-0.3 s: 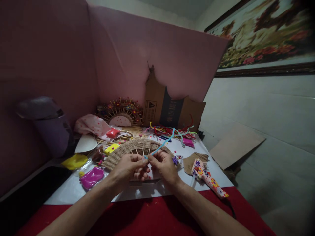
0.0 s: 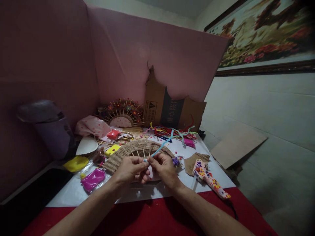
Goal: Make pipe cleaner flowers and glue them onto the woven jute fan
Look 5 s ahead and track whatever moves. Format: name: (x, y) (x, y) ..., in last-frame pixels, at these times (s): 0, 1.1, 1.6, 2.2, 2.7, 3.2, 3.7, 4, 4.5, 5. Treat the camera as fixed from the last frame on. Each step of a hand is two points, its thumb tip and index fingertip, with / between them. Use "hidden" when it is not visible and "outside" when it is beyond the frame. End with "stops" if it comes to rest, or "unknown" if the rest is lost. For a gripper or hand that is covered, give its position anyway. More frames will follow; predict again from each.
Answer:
light blue pipe cleaner (flower): (154, 155) (155, 153) (152, 154) (153, 152) (148, 152) (144, 152) (139, 155) (141, 153) (145, 150) (144, 148)
left hand: (152, 161)/(147, 168) (155, 164)/(149, 168) (156, 169)/(147, 174) (151, 161)/(146, 168) (148, 163)/(144, 169) (148, 157)/(141, 166) (150, 161)/(142, 170) (151, 160)/(143, 167) (151, 161)/(142, 168) (149, 159)/(141, 166)
right hand: (149, 157)/(151, 162) (150, 157)/(153, 161) (148, 161)/(152, 166) (149, 157)/(151, 161) (150, 162)/(153, 168) (150, 160)/(148, 160) (153, 161)/(148, 161) (154, 162)/(149, 165) (153, 162)/(150, 165) (151, 161)/(150, 162)

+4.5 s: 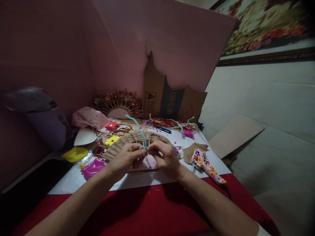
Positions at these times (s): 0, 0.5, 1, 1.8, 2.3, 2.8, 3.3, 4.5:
light blue pipe cleaner (flower): (144, 140) (142, 138) (146, 140) (145, 141) (147, 143) (153, 141) (155, 141) (149, 145)
left hand: (150, 150)/(141, 157) (147, 148)/(140, 156) (147, 149)/(139, 157) (145, 146)/(148, 152) (149, 149)/(148, 153) (152, 152)/(148, 158) stops
right hand: (152, 151)/(149, 154) (150, 150)/(149, 152) (149, 153)/(146, 155) (151, 145)/(151, 149) (152, 144)/(151, 148) (149, 145)/(151, 149) (150, 143)/(153, 147) (149, 148)/(152, 144)

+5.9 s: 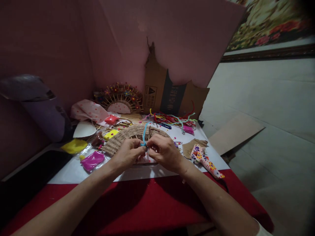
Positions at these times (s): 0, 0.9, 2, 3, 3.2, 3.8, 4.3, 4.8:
light blue pipe cleaner (flower): (144, 138) (147, 134) (144, 134) (148, 131) (149, 131) (146, 126) (140, 119) (104, 103)
left hand: (150, 148)/(145, 153) (149, 146)/(144, 154) (149, 141)/(147, 150) (150, 141)/(147, 149) (150, 142)/(149, 148) (145, 137)/(144, 142) (141, 132)/(138, 136) (115, 118)/(113, 121)
right hand: (152, 149)/(148, 149) (153, 144)/(148, 148) (148, 139)/(151, 142) (150, 142)/(150, 145) (153, 142)/(151, 145) (173, 123)/(172, 127) (179, 125)/(173, 126) (160, 120)/(159, 122)

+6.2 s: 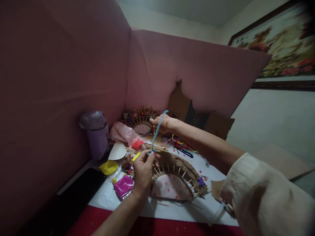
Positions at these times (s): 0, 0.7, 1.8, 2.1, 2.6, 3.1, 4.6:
light blue pipe cleaner (flower): (154, 140) (159, 141) (173, 155) (171, 157) (167, 160) (160, 156) (163, 157)
gold-handled scissors: (154, 126) (204, 164) (189, 170) (190, 173) (194, 146) (182, 146) (189, 151)
left hand: (156, 152)/(156, 154) (163, 155)/(160, 157) (169, 166)/(165, 172) (168, 167)/(165, 173) (167, 162)/(164, 170) (163, 158)/(159, 165) (169, 161)/(166, 164)
right hand: (157, 130)/(152, 123) (199, 170)/(197, 162) (193, 187)/(189, 176) (192, 188)/(192, 182) (193, 155)/(196, 148) (184, 153)/(183, 144) (189, 132)/(185, 134)

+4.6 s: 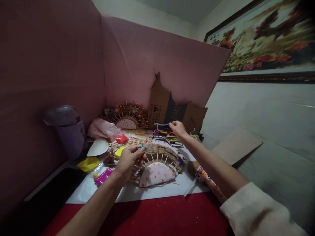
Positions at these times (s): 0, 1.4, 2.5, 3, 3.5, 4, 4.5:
light blue pipe cleaner (flower): (142, 146) (161, 159) (162, 161) (162, 163) (164, 165) (161, 163) (161, 165)
light blue pipe cleaner offcut: (163, 125) (162, 131) stops
left hand: (147, 149)/(145, 152) (160, 158)/(158, 164) (164, 161)/(161, 168) (165, 163)/(161, 167) (166, 164)/(163, 168) (164, 164)/(159, 164) (163, 164)/(159, 167)
right hand: (167, 122)/(165, 124) (164, 161)/(164, 165) (162, 168)/(162, 171) (161, 166)/(164, 174) (166, 162)/(166, 165) (164, 165)/(164, 167) (165, 166)/(162, 167)

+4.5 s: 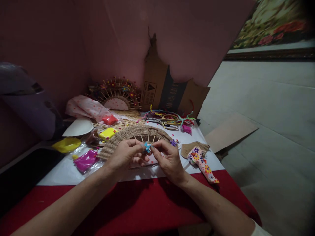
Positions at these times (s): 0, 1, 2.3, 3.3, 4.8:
light blue pipe cleaner (flower): (148, 147) (147, 151) (146, 147) (145, 148) (146, 154)
left hand: (150, 146)/(145, 149) (149, 149)/(144, 151) (149, 147)/(145, 143) (150, 147)/(144, 143) (151, 154)/(145, 148)

